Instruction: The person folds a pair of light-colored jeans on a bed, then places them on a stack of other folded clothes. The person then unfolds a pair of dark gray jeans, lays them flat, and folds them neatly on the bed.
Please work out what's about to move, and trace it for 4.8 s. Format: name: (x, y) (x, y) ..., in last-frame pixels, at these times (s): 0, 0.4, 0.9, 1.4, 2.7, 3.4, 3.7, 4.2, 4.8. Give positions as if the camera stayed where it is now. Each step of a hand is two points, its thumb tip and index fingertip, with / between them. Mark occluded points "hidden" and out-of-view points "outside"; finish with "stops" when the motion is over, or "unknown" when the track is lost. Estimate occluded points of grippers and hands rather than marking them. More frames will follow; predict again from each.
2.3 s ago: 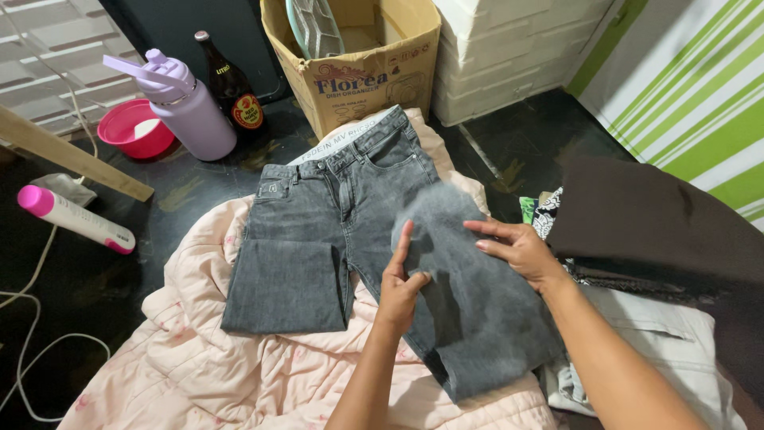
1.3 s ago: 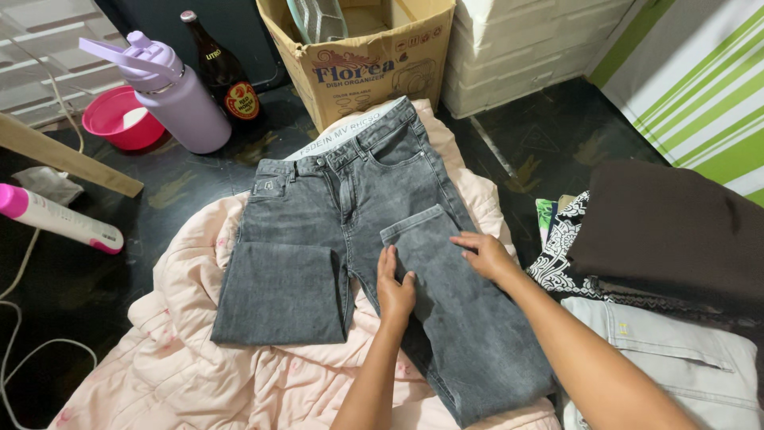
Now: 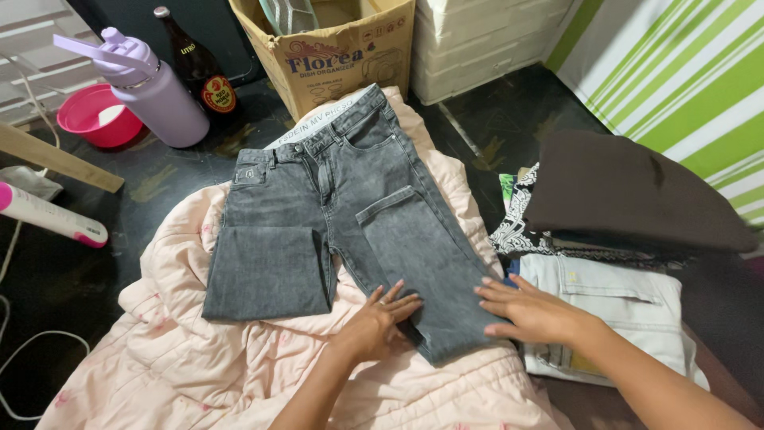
dark gray jeans: (346, 221) (351, 232) (348, 227) (344, 212) (319, 204) stops
left hand: (405, 349)/(419, 305) (453, 363)/(468, 335) (451, 356)/(460, 332) (451, 283)/(458, 267) (372, 254)/(353, 226) (401, 259)/(365, 221) (389, 267)/(368, 225) (302, 257)/(271, 235) (412, 251)/(383, 218)
right hand: (491, 334)/(483, 302) (516, 339)/(473, 304) (516, 316)/(487, 303) (518, 286)/(489, 280) (412, 212)/(414, 187) (392, 225)/(404, 195) (396, 222)/(408, 194) (401, 230)/(414, 198) (440, 245)/(450, 240)

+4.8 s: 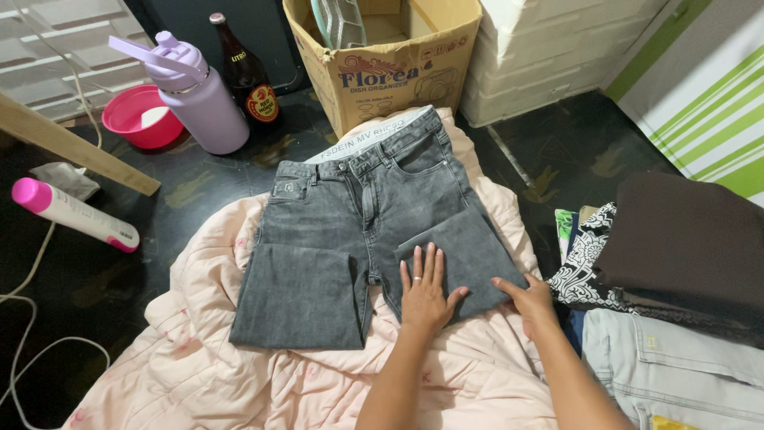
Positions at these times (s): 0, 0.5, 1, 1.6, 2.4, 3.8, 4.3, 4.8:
dark gray jeans: (370, 233) (370, 234) (316, 233) (302, 248) (290, 258) (258, 296) (323, 297) (320, 298)
left hand: (467, 289)/(437, 250) (461, 280)/(426, 247) (282, 231)/(324, 217) (264, 277)/(248, 266) (256, 323)/(256, 314) (174, 385)/(184, 342) (219, 323)/(219, 327) (216, 329)/(182, 315)
right hand: (495, 283)/(504, 277) (489, 281)/(487, 276) (323, 311)/(310, 273) (274, 357)/(261, 312) (287, 351)/(275, 316) (323, 236)/(296, 233) (451, 245)/(421, 243) (438, 246)/(431, 249)

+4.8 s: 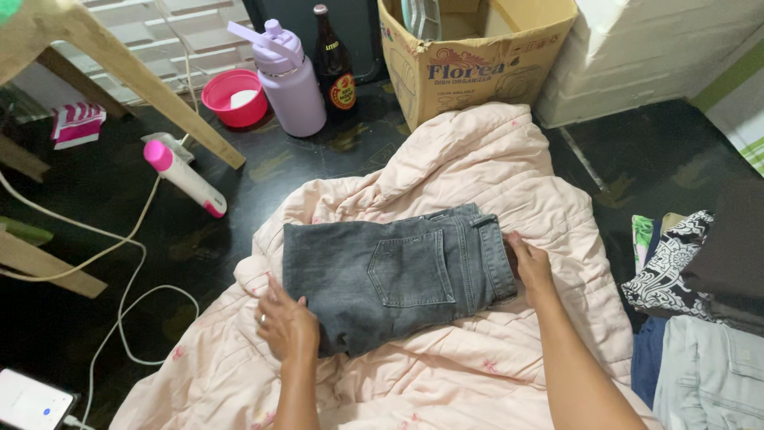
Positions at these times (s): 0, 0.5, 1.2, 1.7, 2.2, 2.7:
left hand: (305, 293)/(276, 277) (395, 289)/(375, 251) (396, 289)/(376, 251) (396, 287)/(377, 250) (397, 285)/(376, 249) (401, 255)/(395, 228)
right hand: (513, 239)/(504, 243) (460, 276)/(466, 262) (480, 244)/(477, 237) (484, 257)/(476, 247) (483, 249)/(477, 247) (473, 265)/(470, 261)

